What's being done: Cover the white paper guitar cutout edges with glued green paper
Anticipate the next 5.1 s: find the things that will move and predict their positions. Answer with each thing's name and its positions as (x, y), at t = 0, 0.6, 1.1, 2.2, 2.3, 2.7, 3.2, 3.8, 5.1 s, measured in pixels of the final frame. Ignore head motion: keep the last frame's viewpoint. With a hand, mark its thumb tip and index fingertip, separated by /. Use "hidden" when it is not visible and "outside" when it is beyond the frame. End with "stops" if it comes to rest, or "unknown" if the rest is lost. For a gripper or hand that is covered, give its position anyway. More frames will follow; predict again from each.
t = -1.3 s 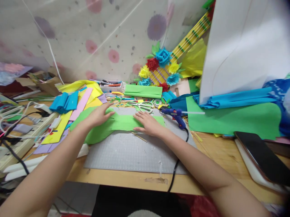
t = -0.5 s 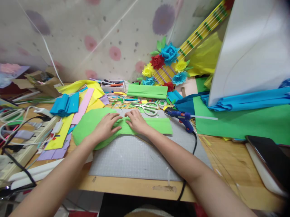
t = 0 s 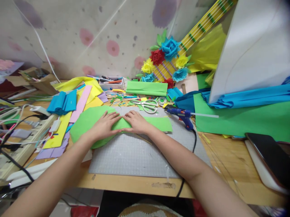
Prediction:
green-covered white guitar cutout: (100, 124) (100, 123) (97, 115) (119, 94) (118, 94) (118, 96) (120, 101) (119, 112) (119, 113)
narrow green paper strip: (148, 125) (148, 125) (150, 112) (149, 136) (148, 135) (146, 136) (148, 137) (139, 128) (147, 104)
left hand: (122, 131)/(123, 117) (122, 131)/(122, 116) (82, 96)/(81, 89) (128, 112)/(128, 113) (125, 110)/(126, 112) (121, 112)/(124, 113) (125, 115)/(125, 116) (112, 114)/(111, 119) (102, 105)/(102, 108)
right hand: (121, 131)/(122, 118) (122, 133)/(122, 118) (124, 120)/(123, 113) (139, 104)/(127, 111) (139, 105)/(128, 111) (136, 103)/(130, 108) (134, 104)/(135, 109) (134, 112)/(135, 114) (150, 98)/(148, 94)

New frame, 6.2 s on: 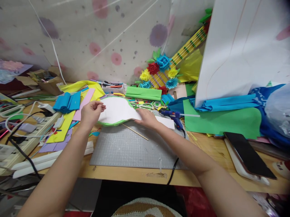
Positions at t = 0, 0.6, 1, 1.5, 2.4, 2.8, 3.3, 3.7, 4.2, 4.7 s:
green-covered white guitar cutout: (119, 112) (105, 110) (108, 123) (110, 124) (110, 124) (109, 123) (108, 122) (108, 121) (102, 119) (100, 119)
wide folded green paper sheet: (144, 93) (144, 93) (144, 93) (144, 93) (144, 93) (138, 89) (135, 95) (137, 93) (124, 78) (133, 129)
left hand: (102, 105)/(103, 104) (100, 95)/(92, 83) (112, 111)/(111, 105) (112, 104)/(111, 112) (115, 105)/(111, 114) (115, 113)/(112, 115) (118, 114)/(119, 113) (126, 125)/(126, 114) (123, 121)/(120, 106) (115, 119)/(107, 112)
right hand: (135, 121)/(135, 109) (132, 114)/(131, 120) (128, 122)/(129, 125) (128, 115)/(129, 116) (146, 102)/(145, 97) (146, 96)/(145, 96) (137, 103)/(142, 99) (139, 100)/(140, 99) (135, 86)/(134, 85) (138, 117)/(138, 108)

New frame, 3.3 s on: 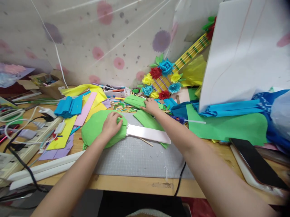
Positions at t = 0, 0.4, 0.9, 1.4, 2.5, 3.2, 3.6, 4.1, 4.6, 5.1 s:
green-covered white guitar cutout: (111, 128) (111, 127) (106, 126) stops
wide folded green paper sheet: (143, 103) (144, 102) (140, 91) (138, 131) (141, 131) (140, 129) (140, 128) (137, 126) (139, 123) (140, 124)
left hand: (121, 120)/(122, 118) (129, 131)/(129, 119) (126, 127)/(123, 111) (119, 125)/(110, 117) (120, 138)/(130, 124) (130, 134)/(130, 121) (130, 133)/(130, 122) (122, 118)/(123, 113) (134, 126)/(134, 119) (138, 131)/(135, 121)
right hand: (140, 108)/(144, 103) (141, 105)/(142, 103) (140, 92)/(138, 91) (141, 122)/(141, 113) (135, 119)/(140, 110) (134, 118)/(140, 110) (135, 117)/(140, 108) (135, 113)/(139, 104) stops

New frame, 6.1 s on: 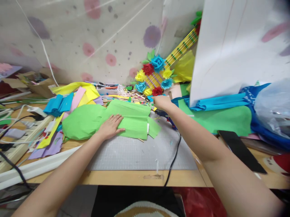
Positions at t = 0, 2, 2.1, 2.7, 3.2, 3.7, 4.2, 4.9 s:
narrow green paper strip: (154, 127) hidden (150, 91) (153, 94) stops
white foam strips: (41, 167) (41, 167) (41, 167) (41, 167) (40, 166) (52, 149) (102, 95) (99, 93)

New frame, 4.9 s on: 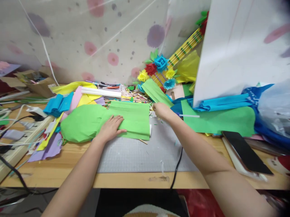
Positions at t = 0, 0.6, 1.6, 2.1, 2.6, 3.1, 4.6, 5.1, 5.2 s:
white-handled scissors: (153, 110) (150, 111) (160, 127) (163, 128) (159, 127) (156, 126) (146, 122) (144, 121) (142, 120)
left hand: (127, 131)/(124, 119) (123, 130)/(122, 118) (122, 133)/(121, 122) (123, 133)/(121, 122) (123, 134)/(122, 122) (123, 134)/(122, 122) (120, 131)/(121, 125) stops
right hand: (156, 110)/(153, 110) (148, 112)/(148, 110) (158, 135)/(159, 133) (165, 129)/(166, 138) (160, 130)/(163, 134) (156, 130)/(158, 134) (145, 126)/(151, 128) (142, 124)/(149, 127) (141, 124)/(147, 126)

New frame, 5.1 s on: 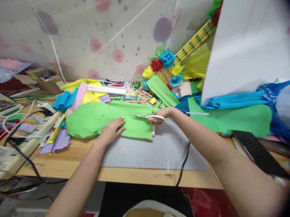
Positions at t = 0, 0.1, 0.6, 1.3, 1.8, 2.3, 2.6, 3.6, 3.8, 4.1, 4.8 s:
white-handled scissors: (150, 118) (147, 117) (148, 116) (154, 118) (152, 116) (145, 115) (142, 115) (139, 114) (136, 112) (135, 113) (138, 114)
right hand: (148, 121)/(154, 124) (146, 121)/(152, 123) (147, 120)/(154, 121) (153, 120)/(159, 125) (150, 117)/(156, 122) (142, 116)/(150, 122) (141, 116)/(147, 121) (135, 117)/(143, 120) (132, 116)/(140, 119) (133, 117)/(137, 117) (136, 117)/(144, 118)

